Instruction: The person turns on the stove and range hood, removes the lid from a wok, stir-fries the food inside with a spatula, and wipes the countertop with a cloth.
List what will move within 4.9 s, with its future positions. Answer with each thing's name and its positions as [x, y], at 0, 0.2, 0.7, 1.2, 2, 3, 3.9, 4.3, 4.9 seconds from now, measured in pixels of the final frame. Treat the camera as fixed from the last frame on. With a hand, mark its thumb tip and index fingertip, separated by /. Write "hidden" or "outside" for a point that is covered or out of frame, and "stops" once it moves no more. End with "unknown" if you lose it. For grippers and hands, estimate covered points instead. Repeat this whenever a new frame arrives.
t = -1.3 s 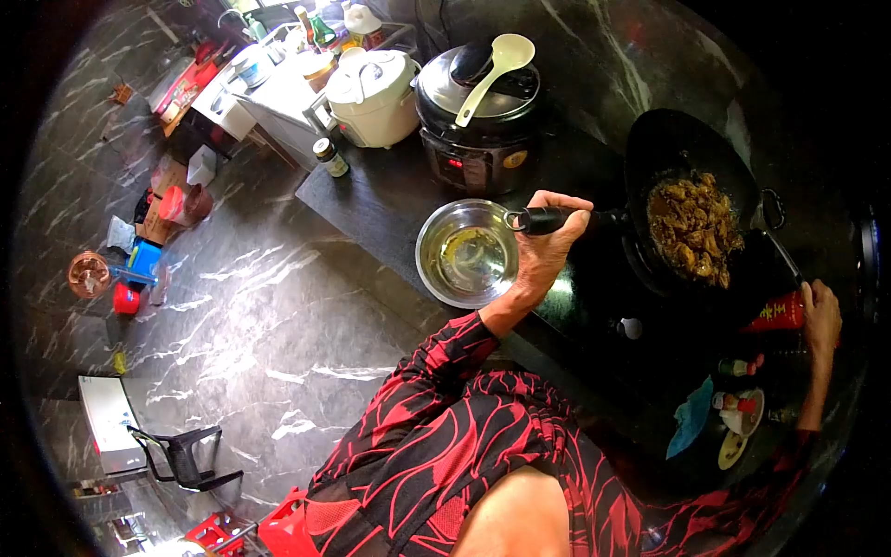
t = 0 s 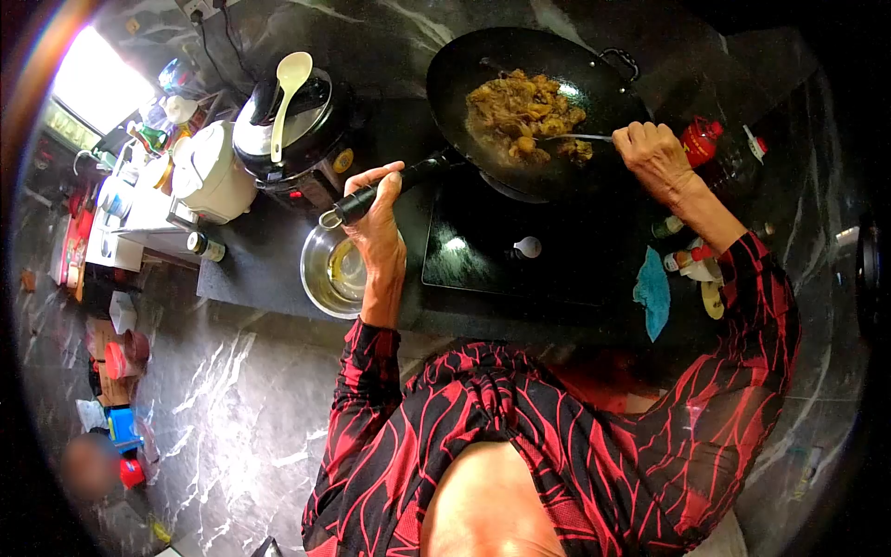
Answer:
metal spatula: [571, 136] [580, 125] [620, 87] [551, 147] [621, 73] [649, 131] [582, 94] [557, 99] [613, 181]
right hand: [630, 139]/[633, 139] [637, 134]/[646, 131] [671, 100]/[688, 105] [608, 139]/[617, 144] [670, 89]/[691, 98] [698, 133]/[715, 148] [625, 110]/[639, 135] [600, 109]/[613, 134] [694, 209]/[703, 228]

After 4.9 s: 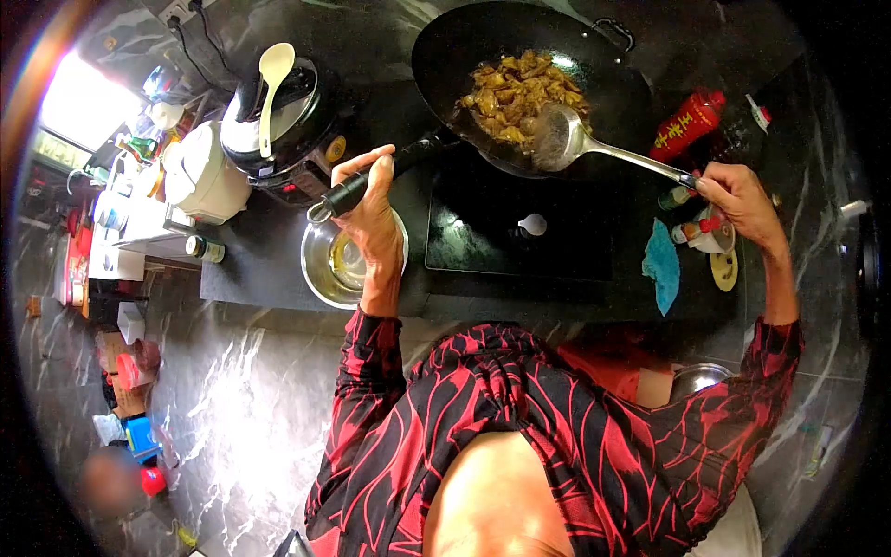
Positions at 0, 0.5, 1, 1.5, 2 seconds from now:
metal spatula: [613, 152] [606, 110] [593, 82] [425, 222] [413, 230]
black wok with long handle: [529, 91] [524, 91] [553, 68] stops
left hand: [384, 157]/[379, 153] [397, 162]/[383, 153] [295, 292]/[293, 291] [311, 340]/[311, 340] [324, 350]/[324, 350]
right hand: [699, 178]/[710, 199] [671, 139]/[680, 163] [683, 210]/[680, 193] [488, 229]/[492, 219] [471, 264]/[460, 242]

